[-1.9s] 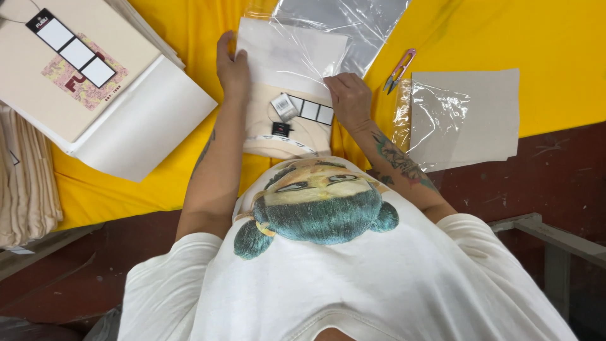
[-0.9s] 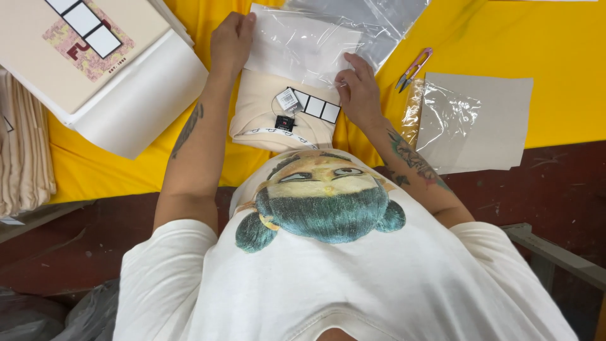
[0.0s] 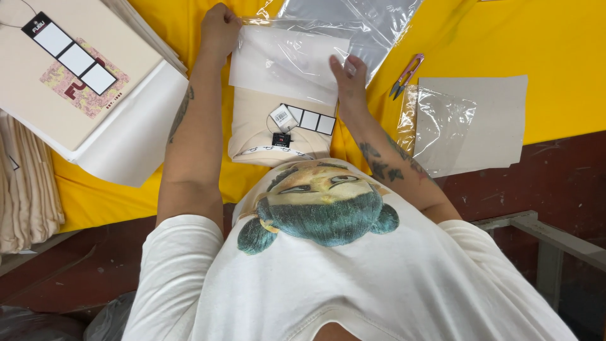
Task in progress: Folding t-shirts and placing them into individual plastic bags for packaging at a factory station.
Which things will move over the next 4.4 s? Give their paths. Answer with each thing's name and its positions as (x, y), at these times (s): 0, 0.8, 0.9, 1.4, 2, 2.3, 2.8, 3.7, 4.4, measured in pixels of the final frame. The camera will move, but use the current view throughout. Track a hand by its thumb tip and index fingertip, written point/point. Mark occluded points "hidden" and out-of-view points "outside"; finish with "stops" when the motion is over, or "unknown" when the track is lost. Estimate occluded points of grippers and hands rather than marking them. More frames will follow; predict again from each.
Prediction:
folded cream t-shirt with tags and white paper: (286, 95) (280, 95) (281, 94) (278, 98) (271, 106) (271, 105) (269, 108) stops
clear plastic bag: (295, 45) (285, 47) (285, 47) (279, 55) (267, 71) (269, 69) (260, 66) stops
left hand: (236, 19)/(233, 21) (218, 27)/(214, 44) (214, 28)/(217, 46) (219, 86)/(226, 100) (219, 102)/(212, 118) (217, 103)/(214, 109) (224, 111)/(217, 116) (221, 109)/(217, 115) (188, 46)/(213, 57)
right hand: (334, 59)/(348, 62) (317, 74)/(321, 54) (315, 81)/(315, 61) (321, 85)/(320, 68) (310, 91)/(308, 75) (315, 69)/(314, 60) (300, 43)/(294, 11) unknown

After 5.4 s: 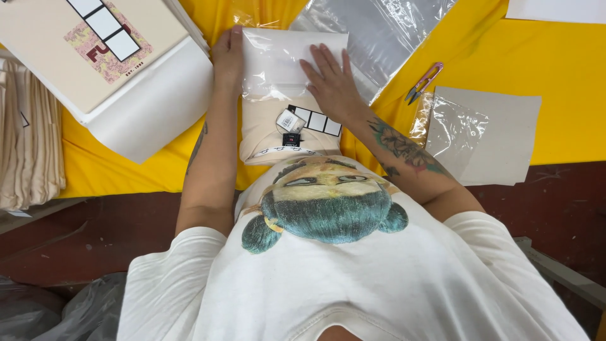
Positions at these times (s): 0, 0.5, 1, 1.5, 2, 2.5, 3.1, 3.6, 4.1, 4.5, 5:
folded cream t-shirt with tags and white paper: (293, 95) (289, 99) (296, 90) (294, 86) (294, 90) (294, 86) stops
clear plastic bag: (294, 52) (290, 53) (294, 40) (293, 32) (296, 37) (294, 31) (288, 29) (291, 42) (292, 48) (294, 54) (294, 54)
left hand: (236, 29)/(236, 39) (275, 86)/(275, 67) (248, 54)/(236, 37) (246, 53)/(241, 47) (242, 41)/(233, 23) (237, 41)/(238, 34) (233, 32)/(226, 21) (234, 57)/(236, 54) (269, 87)/(273, 81) (288, 108)/(282, 100) (287, 101)/(283, 95)
right hand: (307, 86)/(301, 61) (283, 65)/(274, 48) (273, 45)/(267, 18) (241, 16)/(252, 11) (242, 16)/(243, 9) (242, 9)/(235, 14) (238, 36)/(225, 27) (329, 63)/(329, 64) (330, 74)/(338, 60) (337, 103)/(342, 102) (324, 93)/(327, 79)

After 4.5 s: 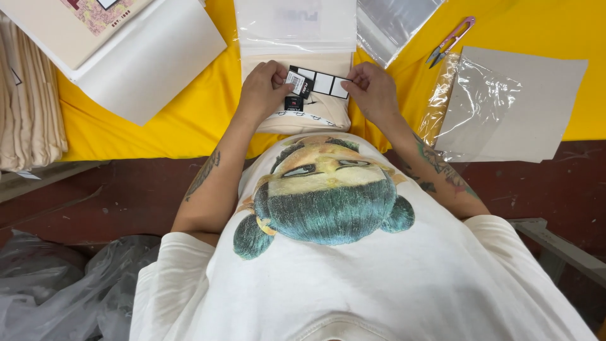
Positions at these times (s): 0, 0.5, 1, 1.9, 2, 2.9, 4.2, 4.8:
left hand: (291, 87)/(285, 78) (289, 79)/(284, 72) (266, 91)/(267, 91) (289, 81)/(290, 62) (290, 81)/(291, 61) (302, 78)/(293, 64) (297, 69)/(296, 53) (278, 82)/(277, 83)
right hand: (344, 83)/(349, 82) (330, 72)/(333, 55) (320, 41)/(323, 46) (321, 89)/(328, 77) (314, 94)/(321, 79) (319, 70)/(317, 65) (334, 20)/(325, 19) (312, 24)/(314, 28)

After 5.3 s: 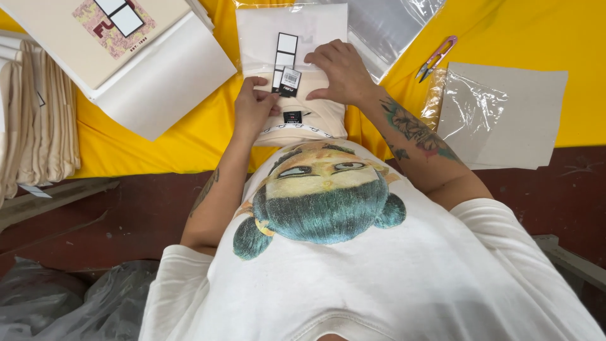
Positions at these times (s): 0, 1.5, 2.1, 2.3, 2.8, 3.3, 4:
folded cream t-shirt with tags and white paper: (293, 74) (295, 74) (293, 77) (292, 78) (295, 68) (300, 55) (304, 57)
clear plastic bag: (292, 40) (292, 47) (292, 57) (292, 68) (296, 64) (300, 55) (304, 57)
left hand: (275, 94)/(265, 84) (275, 74)/(274, 59) (263, 101)/(262, 108) (267, 128)/(261, 126) (259, 123)/(254, 118) (272, 102)/(281, 92) (250, 97)/(254, 85)
right hand: (306, 94)/(307, 60) (320, 75)/(317, 77) (313, 89)/(315, 95) (310, 118)/(315, 117) (303, 104)/(305, 100) (298, 101)/(303, 91) (321, 119)/(324, 119)

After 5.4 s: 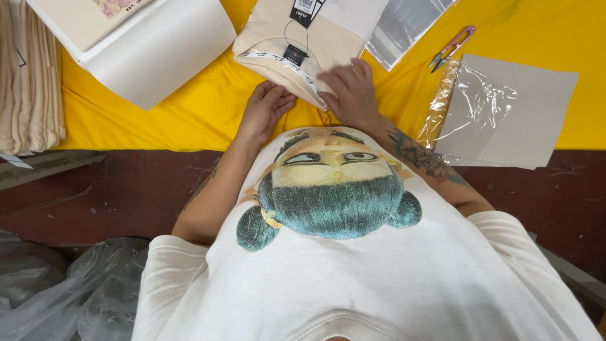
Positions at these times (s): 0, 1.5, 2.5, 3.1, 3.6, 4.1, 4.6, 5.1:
folded cream t-shirt with tags and white paper: (308, 36) (345, 6) outside outside (315, 13) (306, 16) (306, 24) (306, 24)
clear plastic bag: (308, 38) (333, 23) outside (307, 19) (311, 29) (305, 32) (302, 40) (304, 38)
left hand: (281, 87)/(280, 84) (329, 36)/(323, 32) outside (347, 54)/(357, 31) (304, 69)/(317, 49) (279, 62)/(265, 40) (274, 93)/(276, 91) (288, 98)/(289, 94)
right hand: (322, 90)/(320, 78) (288, 100)/(272, 95) (281, 117)/(286, 113) (342, 81)/(348, 82) (343, 76)/(352, 77) (292, 70)/(288, 26) (307, 96)/(298, 65) (294, 64)/(289, 27)

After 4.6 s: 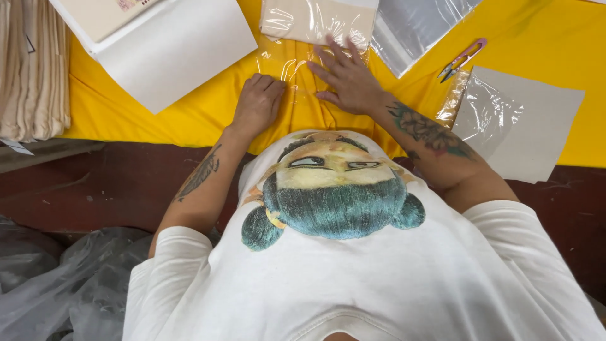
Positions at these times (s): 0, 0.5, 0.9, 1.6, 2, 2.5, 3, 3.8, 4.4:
folded cream t-shirt with tags and white paper: (318, 19) (318, 19) (318, 19) (318, 19) (318, 19) (318, 19) (318, 19) (318, 19) outside
clear plastic bag: (314, 36) (316, 34) (316, 35) (315, 38) (314, 38) (316, 43) (321, 35) outside (325, 26)
left hand: (282, 88)/(284, 86) (295, 95)/(297, 90) (294, 96)/(295, 94) (299, 95)/(294, 96) (276, 137)/(275, 132) (190, 174)/(190, 171) (332, 26)/(340, 6) outside (299, 83)/(315, 68)
right hand: (315, 93)/(308, 61) (305, 60)/(302, 22) (307, 61)/(302, 22) (306, 62)/(301, 23) (305, 57)/(298, 20) (359, 75)/(342, 56) (365, 86)/(362, 84) (367, 76)/(366, 73) (378, 74)/(367, 65)

